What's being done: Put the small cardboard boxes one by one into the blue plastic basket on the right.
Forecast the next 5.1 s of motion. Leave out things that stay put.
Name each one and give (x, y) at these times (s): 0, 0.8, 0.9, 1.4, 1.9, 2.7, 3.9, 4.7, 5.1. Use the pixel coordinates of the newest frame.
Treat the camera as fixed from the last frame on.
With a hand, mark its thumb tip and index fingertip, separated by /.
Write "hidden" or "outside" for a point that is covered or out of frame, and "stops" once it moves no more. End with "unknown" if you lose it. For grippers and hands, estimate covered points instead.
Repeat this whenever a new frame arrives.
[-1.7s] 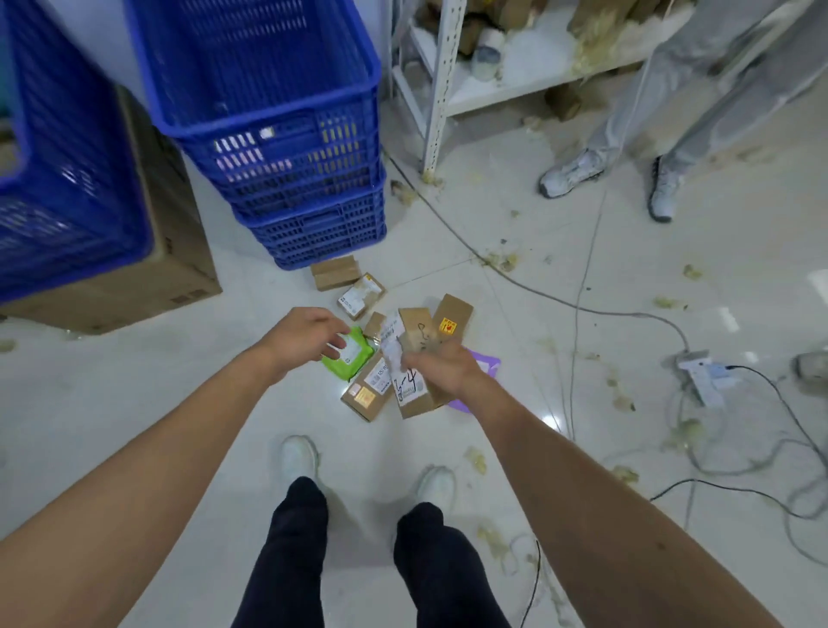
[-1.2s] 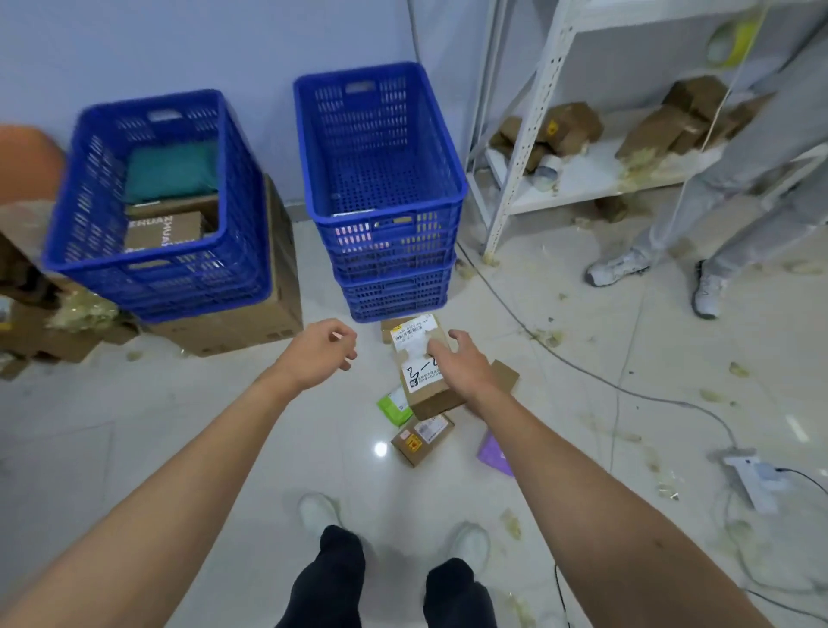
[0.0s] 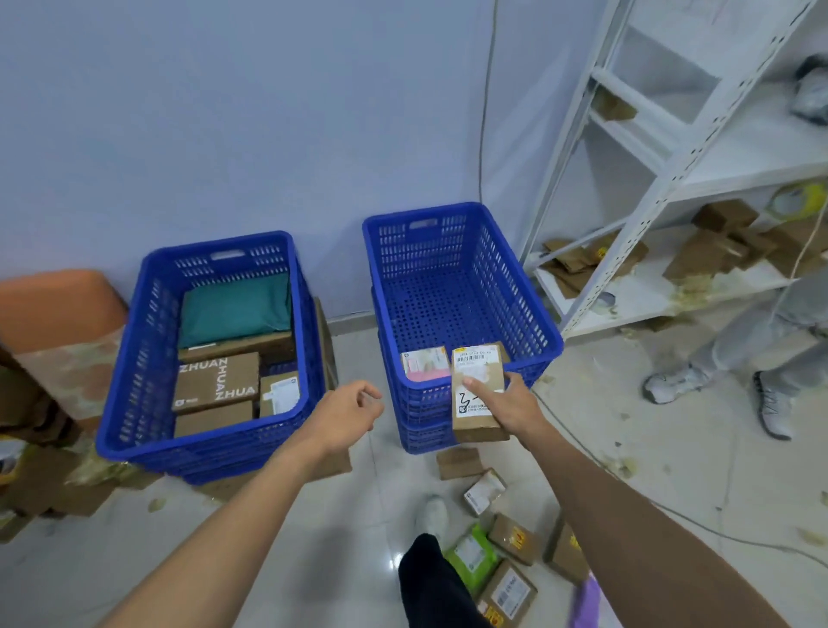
small cardboard box with white labels and handwriting: (479, 391) (453, 327) (449, 327) (425, 315) (413, 349) stops
left hand: (377, 400)/(382, 399) (411, 289)/(418, 298) (412, 284)/(417, 292) (412, 288)/(407, 290) (412, 286)/(407, 290) (418, 295)/(413, 298) (440, 503)/(440, 508) (509, 570)/(508, 571) (485, 568)/(481, 568)
right hand: (464, 378)/(494, 376) (445, 329)/(460, 312) (441, 328)/(457, 314) (424, 320)/(430, 303) (414, 345)/(415, 335) (461, 329)/(465, 325) (531, 549)/(544, 536) (583, 607)/(581, 582) (526, 574)/(526, 547)

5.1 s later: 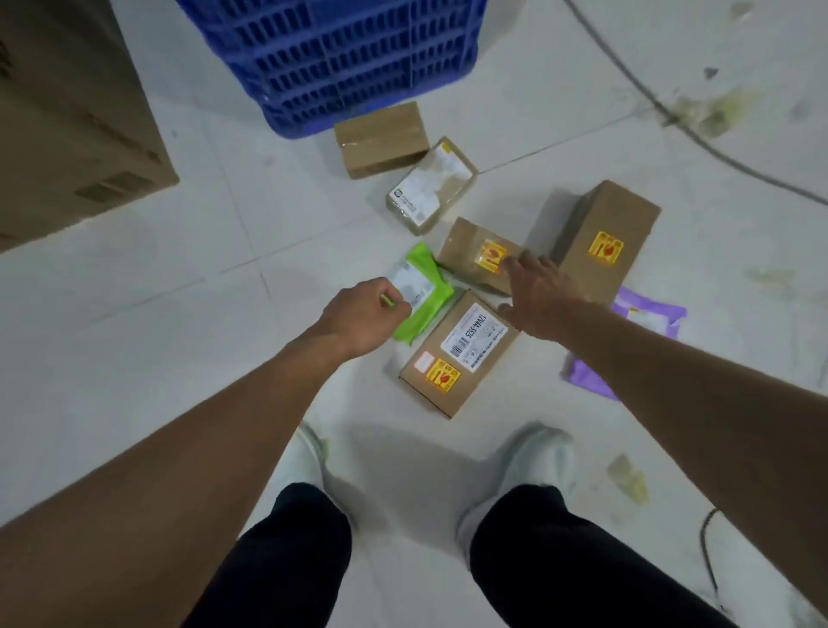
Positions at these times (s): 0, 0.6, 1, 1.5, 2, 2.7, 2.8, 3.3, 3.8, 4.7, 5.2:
small cardboard box with yellow sticker: (481, 256) (475, 254) (533, 267) hidden hidden hidden hidden hidden outside outside outside
left hand: (407, 305)/(403, 306) (406, 287)/(399, 285) (378, 309)/(373, 301) unknown
right hand: (498, 306)/(503, 261) (471, 286)/(495, 228) (536, 343)/(580, 212) unknown

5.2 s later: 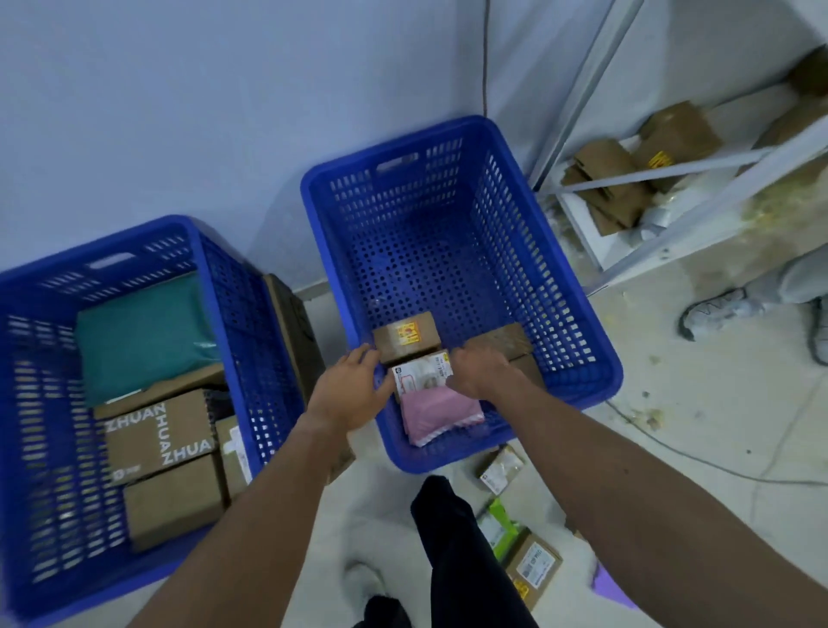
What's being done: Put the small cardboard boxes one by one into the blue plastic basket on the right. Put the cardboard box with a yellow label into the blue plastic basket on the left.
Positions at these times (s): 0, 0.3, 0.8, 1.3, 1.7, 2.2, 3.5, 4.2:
flat cardboard box with yellow sticker and barcode label: (530, 568) (530, 568) (530, 568) (530, 568) (530, 568) (530, 568) outside outside
left hand: (392, 373)/(379, 348) (361, 449)/(352, 412) outside outside outside (504, 620)/(502, 623) outside outside
right hand: (449, 373)/(459, 357) (467, 434)/(482, 412) outside outside outside outside/(564, 615) outside outside

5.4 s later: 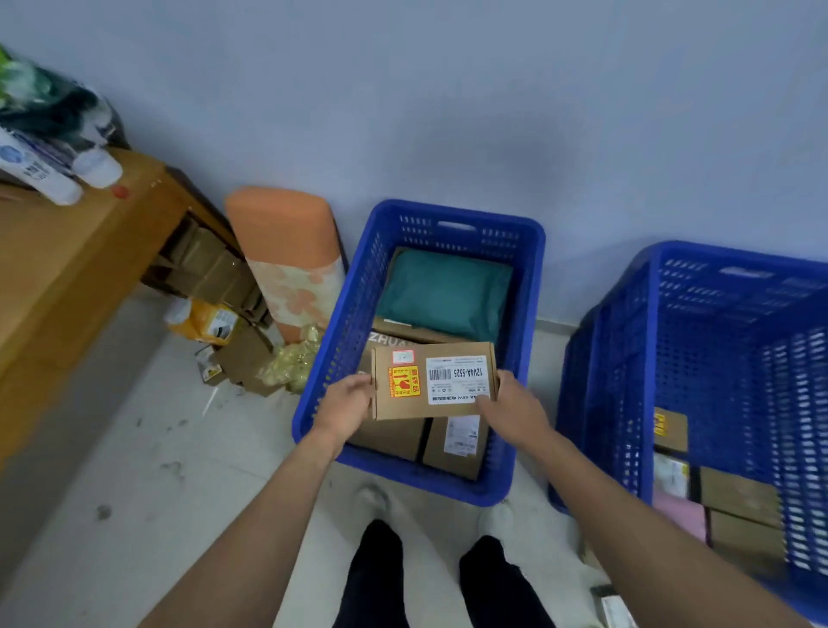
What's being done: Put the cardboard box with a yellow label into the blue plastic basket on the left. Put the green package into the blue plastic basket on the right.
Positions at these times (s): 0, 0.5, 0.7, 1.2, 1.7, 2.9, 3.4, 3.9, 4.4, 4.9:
flat cardboard box with yellow sticker and barcode label: (433, 379) (391, 412) (385, 424) (380, 423) (389, 425) stops
left hand: (373, 388)/(381, 380) (353, 404)/(350, 368) (354, 417)/(360, 387) (358, 416)/(364, 408) (351, 423)/(360, 419) outside outside outside outside (549, 619)/(549, 609)
right hand: (480, 396)/(491, 385) (408, 426)/(423, 426) (395, 438)/(400, 431) (391, 438)/(412, 429) (466, 453)/(483, 432) outside outside outside outside outside

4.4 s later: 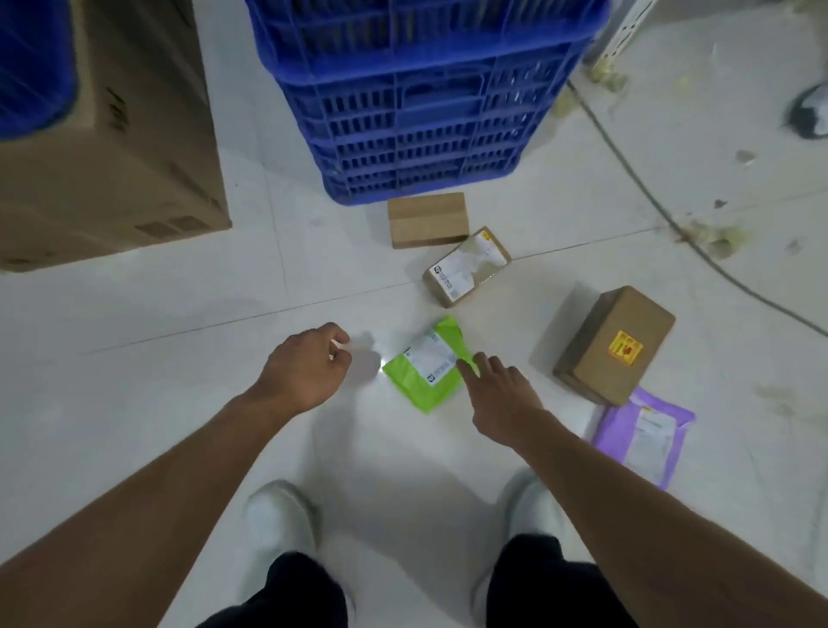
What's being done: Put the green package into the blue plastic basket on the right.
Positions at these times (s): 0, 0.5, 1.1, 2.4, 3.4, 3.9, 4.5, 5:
green package: (430, 363) (426, 369) (466, 332) hidden outside outside outside outside
left hand: (340, 348)/(346, 339) (363, 325)/(365, 318) (313, 299)/(322, 292) unknown
right hand: (481, 409)/(461, 358) (452, 376)/(422, 338) (474, 370)/(470, 285) unknown

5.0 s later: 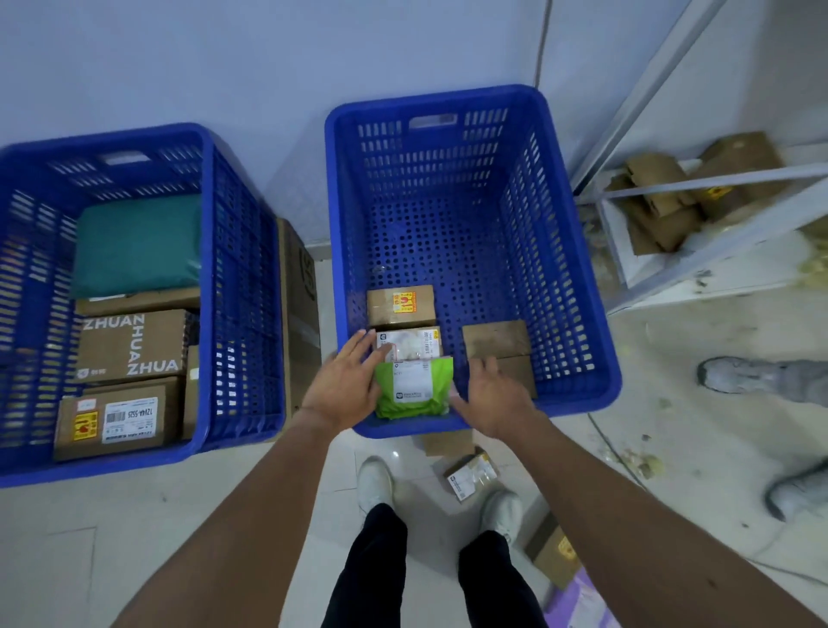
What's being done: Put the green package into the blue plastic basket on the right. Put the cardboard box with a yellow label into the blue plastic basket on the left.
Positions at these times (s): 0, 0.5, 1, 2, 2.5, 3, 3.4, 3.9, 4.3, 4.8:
thick cardboard box with yellow sticker: (559, 549) (559, 549) (559, 549) (559, 549) (573, 555) (565, 558) (593, 599) outside outside outside
left hand: (378, 373)/(385, 337) (404, 468)/(395, 411) (447, 585)/(442, 528) outside (582, 556)/(584, 539) (579, 556)/(575, 536) (600, 600)/(591, 574) outside outside outside
right hand: (450, 391)/(473, 362) (573, 456)/(585, 425) outside/(649, 616) outside (581, 602)/(574, 611) (609, 598)/(578, 587) outside outside outside outside

